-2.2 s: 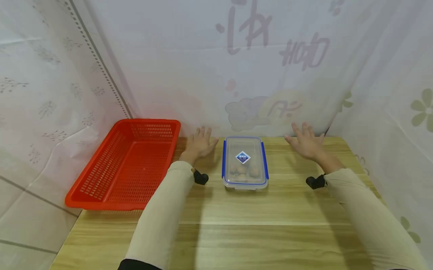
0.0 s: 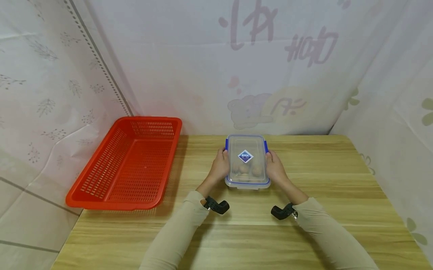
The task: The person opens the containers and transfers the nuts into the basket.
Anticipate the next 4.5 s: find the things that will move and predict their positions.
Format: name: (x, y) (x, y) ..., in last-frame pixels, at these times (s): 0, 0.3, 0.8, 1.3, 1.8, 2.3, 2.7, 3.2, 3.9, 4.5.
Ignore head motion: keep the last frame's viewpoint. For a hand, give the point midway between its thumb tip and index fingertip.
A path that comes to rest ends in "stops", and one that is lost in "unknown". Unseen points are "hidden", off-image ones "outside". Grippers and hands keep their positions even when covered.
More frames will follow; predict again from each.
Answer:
clear plastic lid with blue seal: (247, 159) (247, 159) (247, 160) (247, 160) (247, 159) (247, 159) (247, 160) (246, 160) (246, 159) (247, 149)
left hand: (221, 149) (221, 148) (221, 149) (221, 150) (219, 155) (221, 158) (217, 152) (223, 158) (222, 159) (223, 143)

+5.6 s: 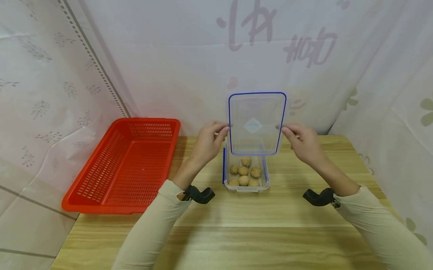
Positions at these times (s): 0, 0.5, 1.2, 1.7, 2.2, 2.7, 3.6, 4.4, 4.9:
clear plastic lid with blue seal: (256, 124) (272, 134) (302, 158) (310, 171) (308, 179) stops
left hand: (224, 128) (243, 129) (275, 151) (284, 174) (283, 180) (283, 182) (297, 169) (255, 143) (243, 145)
right hand: (276, 131) (293, 129) (319, 154) (326, 164) (325, 173) (323, 175) (323, 165) (295, 155) (271, 157)

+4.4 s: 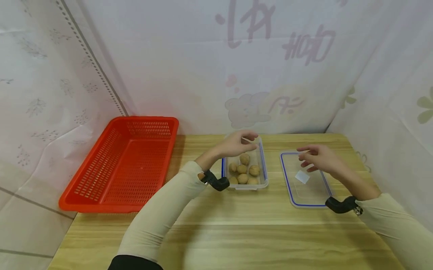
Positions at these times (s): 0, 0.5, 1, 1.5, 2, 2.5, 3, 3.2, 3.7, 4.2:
walnut: (245, 159) (245, 159) (245, 159) (245, 160) (246, 159) (248, 155) (249, 137) (247, 130) (225, 115) (191, 107)
left hand: (254, 141) (242, 143) (244, 150) (245, 156) (245, 160) (247, 155) (249, 137) (247, 129) (223, 114) (188, 105)
right hand: (294, 153) (270, 155) (258, 157) stops

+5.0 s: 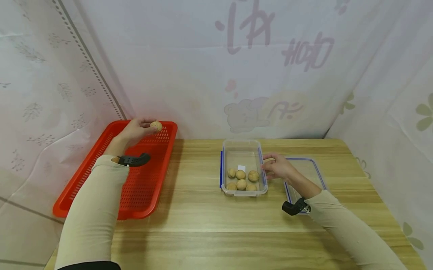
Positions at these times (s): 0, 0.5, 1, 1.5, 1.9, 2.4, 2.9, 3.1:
walnut: (156, 127) (154, 136) (162, 142) (166, 143) stops
left hand: (150, 124) (148, 134) (155, 141) (159, 143) (158, 144) (152, 132) (161, 124) (170, 123)

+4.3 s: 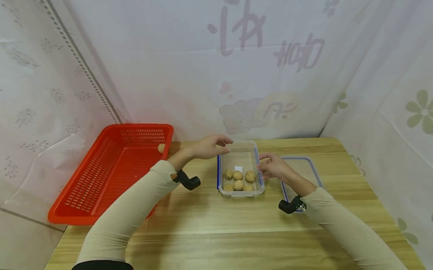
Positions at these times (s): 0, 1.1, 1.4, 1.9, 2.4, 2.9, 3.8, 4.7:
walnut: (250, 176) (250, 176) (250, 176) (250, 176) (250, 176) (248, 168) (238, 144) (199, 126)
left hand: (226, 147) (247, 165) (247, 167) (249, 174) (248, 177) (246, 170) (235, 145) (195, 126)

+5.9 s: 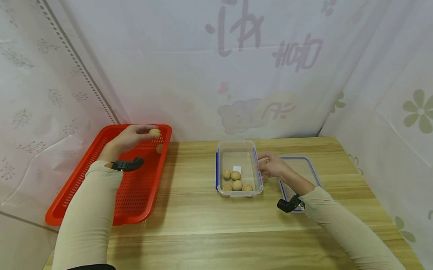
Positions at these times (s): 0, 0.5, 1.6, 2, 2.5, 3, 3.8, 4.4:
walnut: (155, 133) (148, 139) (150, 150) (150, 149) (151, 149) (151, 148) (151, 148) hidden
left hand: (150, 132) (142, 136) (144, 147) (144, 147) (144, 145) (137, 136) (143, 129) (164, 130)

